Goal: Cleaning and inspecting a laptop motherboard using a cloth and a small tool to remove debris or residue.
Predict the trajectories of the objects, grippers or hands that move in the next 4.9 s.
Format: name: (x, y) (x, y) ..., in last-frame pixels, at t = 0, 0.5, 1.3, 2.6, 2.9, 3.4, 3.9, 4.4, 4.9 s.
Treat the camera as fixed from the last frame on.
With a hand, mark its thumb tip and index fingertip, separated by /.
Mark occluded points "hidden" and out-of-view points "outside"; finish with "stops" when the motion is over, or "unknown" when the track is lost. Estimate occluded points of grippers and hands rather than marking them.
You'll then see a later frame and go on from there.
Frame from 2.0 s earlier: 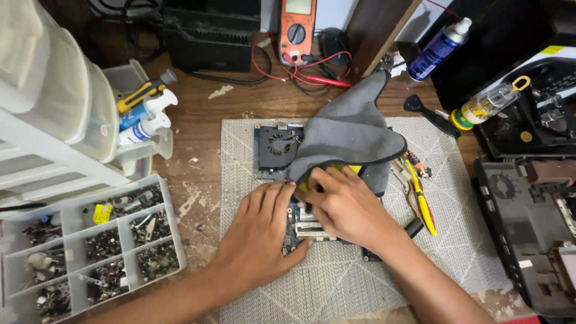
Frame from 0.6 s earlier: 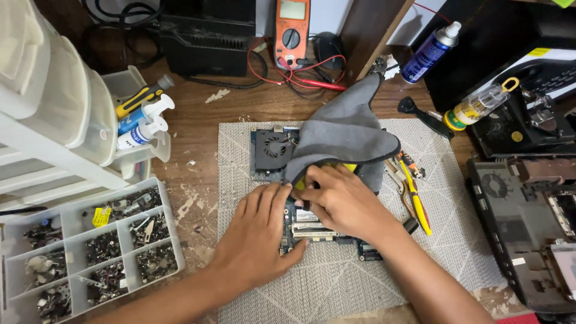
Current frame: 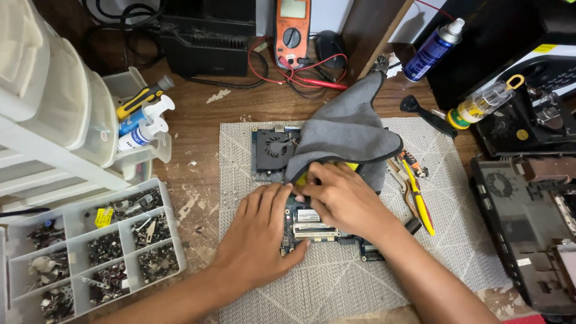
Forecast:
gray and yellow cloth: (345, 135) (345, 129) (347, 126) (347, 126) (347, 126) (349, 126) stops
left hand: (313, 241)/(288, 186) (312, 241)/(289, 186) (312, 240)/(295, 189) (311, 241)/(293, 188) (312, 241)/(293, 184) (313, 240)/(291, 179) (311, 241)/(300, 190) (312, 242)/(299, 191) (311, 242)/(293, 195)
right hand: (312, 196)/(300, 193) (338, 161)/(333, 165) (371, 142)/(367, 139) (363, 150)/(364, 142) (359, 152)/(363, 143) (362, 154)/(367, 140) (360, 153)/(367, 143) (360, 153)/(365, 143) (359, 151)/(361, 146)

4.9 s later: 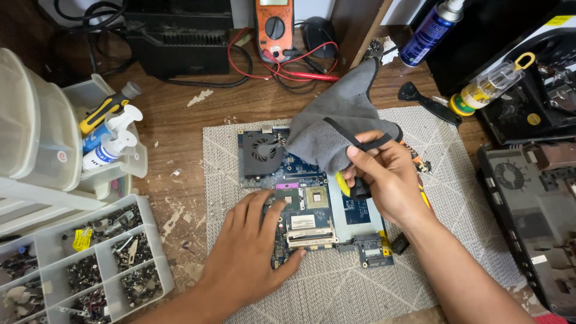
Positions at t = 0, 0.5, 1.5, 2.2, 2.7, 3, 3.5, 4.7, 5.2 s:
gray and yellow cloth: (340, 121) (341, 121) (340, 123) (339, 122) (336, 134) (330, 138) stops
left hand: (305, 251)/(283, 202) (304, 251)/(291, 197) (304, 251)/(290, 194) (305, 251)/(293, 193) (301, 253)/(278, 212) (300, 253)/(275, 212) (301, 254)/(272, 211) (300, 253)/(273, 212) (300, 253)/(274, 206)
right hand: (350, 152)/(353, 146) (345, 156)/(347, 148) (343, 160)/(344, 147) (341, 159)/(339, 144) (293, 201)/(289, 187) (308, 209)/(289, 207) (308, 211)/(284, 208) (325, 204)/(294, 213) (325, 203)/(298, 214)

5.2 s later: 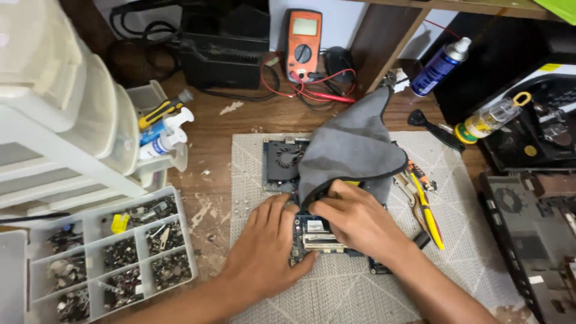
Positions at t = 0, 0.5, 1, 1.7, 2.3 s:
right hand: (342, 209)/(319, 216) (338, 211)/(320, 213) (333, 209)/(322, 214) (336, 214)/(322, 217) (347, 221)/(326, 221)

